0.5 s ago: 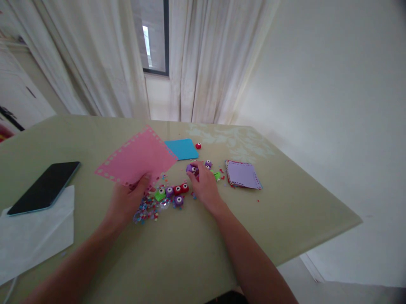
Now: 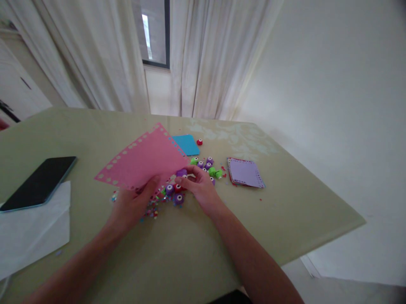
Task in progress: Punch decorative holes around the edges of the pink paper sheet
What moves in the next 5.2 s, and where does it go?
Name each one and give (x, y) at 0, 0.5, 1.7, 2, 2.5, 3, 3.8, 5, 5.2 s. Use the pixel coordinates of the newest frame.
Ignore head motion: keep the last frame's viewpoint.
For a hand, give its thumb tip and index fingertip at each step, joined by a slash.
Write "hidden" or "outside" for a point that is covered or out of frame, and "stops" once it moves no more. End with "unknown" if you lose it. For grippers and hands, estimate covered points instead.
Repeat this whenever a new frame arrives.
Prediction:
pink paper sheet: (145, 160) (148, 159) (155, 164) (157, 164) (157, 165) (159, 166) (143, 157) stops
purple mini craft punch: (182, 174) (184, 177) (183, 177) (183, 177) (182, 177) (183, 178) (192, 176) (186, 181) (186, 181)
left hand: (159, 176)/(159, 174) (160, 176)/(160, 175) (163, 180)/(165, 182) (164, 181)/(165, 183) (165, 180)/(167, 180) (166, 181)/(167, 182) (160, 176)/(157, 181) (160, 176)/(156, 183) (160, 177)/(156, 185)
right hand: (174, 179)/(180, 171) (173, 180)/(180, 174) (179, 178)/(180, 174) (178, 179)/(180, 172) (178, 176)/(180, 178) (177, 177)/(179, 179) (189, 181)/(186, 172) (186, 172)/(186, 167) (182, 175)/(182, 171)

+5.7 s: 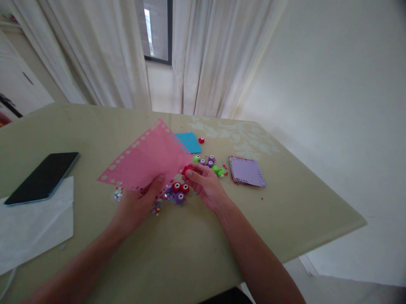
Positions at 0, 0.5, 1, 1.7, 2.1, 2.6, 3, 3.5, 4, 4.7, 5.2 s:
pink paper sheet: (150, 158) (155, 161) (157, 160) (158, 163) (145, 155) (143, 155) (143, 155) (145, 155) (151, 158) (155, 160) (159, 162)
red mini craft punch: (187, 171) (189, 169) (186, 173) (183, 173) (199, 168) (184, 178) stops
purple mini craft punch: hidden hidden hidden hidden hidden hidden (204, 171) (198, 168) (190, 171) stops
right hand: (186, 172)/(187, 167) (188, 169)/(190, 166) (185, 171)/(186, 171) (183, 169)/(184, 171) (195, 171)/(194, 160) (199, 174)/(190, 164) (206, 173)/(203, 169) (195, 170)/(194, 161) (192, 164)/(191, 167) (190, 167)/(189, 169) (187, 168)/(189, 172)

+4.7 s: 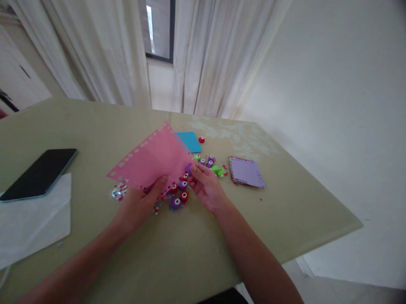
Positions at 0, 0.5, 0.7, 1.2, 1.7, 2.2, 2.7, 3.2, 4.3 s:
pink paper sheet: (155, 159) (159, 161) (156, 160) (145, 154) (144, 155) (143, 155) (145, 156) (148, 156) (151, 157)
purple mini craft punch: (189, 169) (188, 171) (185, 171) (200, 176) (193, 183) stops
purple mini craft punch: hidden hidden hidden hidden hidden (215, 173) (195, 166) (192, 166) (197, 167)
left hand: (168, 176)/(167, 179) (168, 178)/(168, 178) (167, 176)/(167, 178) (164, 173)/(158, 182) (163, 175)/(157, 181) (163, 175)/(157, 182) (163, 174)/(157, 182) (163, 174)/(159, 179) (163, 174)/(159, 184)
right hand: (190, 167)/(190, 168) (188, 167)/(189, 172) (186, 169)/(186, 171) (195, 180)/(191, 170) (208, 183)/(212, 177) (212, 173)/(210, 166) (193, 164)/(195, 158) (192, 164)/(193, 162) (192, 167)/(199, 162)

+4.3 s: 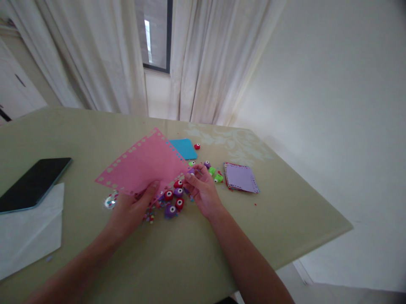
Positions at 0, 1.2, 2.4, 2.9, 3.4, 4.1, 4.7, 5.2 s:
pink paper sheet: (146, 165) (146, 164) (154, 168) (155, 170) (145, 163) (153, 168) (167, 168) (184, 165)
purple mini craft punch: (192, 174) (187, 175) (187, 176) (186, 178) (200, 171) (191, 186) stops
left hand: (159, 182)/(154, 191) (159, 182)/(155, 192) (164, 184)/(164, 185) (165, 185)/(165, 186) (158, 181)/(154, 183) (164, 187)/(158, 198) (151, 175)/(149, 190) (154, 186)/(151, 198)
right hand: (186, 175)/(193, 169) (183, 176)/(190, 172) (186, 173)/(187, 175) (184, 174)/(189, 178) (195, 174)/(195, 167) (197, 169)/(194, 166) (186, 178)/(191, 182) (203, 174)/(201, 180)

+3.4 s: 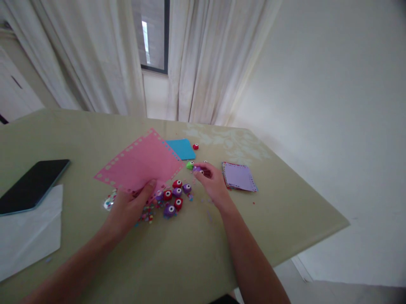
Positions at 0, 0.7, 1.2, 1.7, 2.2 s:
pink paper sheet: (143, 164) (152, 168) (166, 168) (182, 165) (241, 160)
purple mini craft punch: (198, 171) (190, 185) stops
left hand: (157, 181)/(152, 184) (163, 187)/(156, 198) (150, 175)/(148, 190) (153, 186)/(150, 198) (166, 195)/(158, 204)
right hand: (194, 173)/(193, 167) (195, 168)/(192, 165) (184, 177)/(189, 181) (201, 174)/(199, 180) (262, 172)/(255, 179)

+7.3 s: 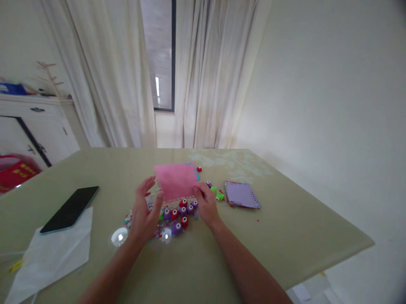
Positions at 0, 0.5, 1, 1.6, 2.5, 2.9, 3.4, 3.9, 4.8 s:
pink paper sheet: (177, 181) (174, 191) (176, 190) (175, 199) (174, 217) (175, 219) (173, 222) (173, 223) (169, 223)
left hand: (161, 195)/(152, 180) (167, 199)/(158, 191) (165, 200)/(160, 190) unknown
right hand: (194, 187)/(194, 197) (191, 188)/(189, 196) (189, 191)/(190, 194) (195, 185)/(192, 198) (170, 215)/(173, 215) (177, 202)/(176, 205) (173, 206)/(171, 207) (172, 208)/(172, 210) (178, 200)/(180, 211)

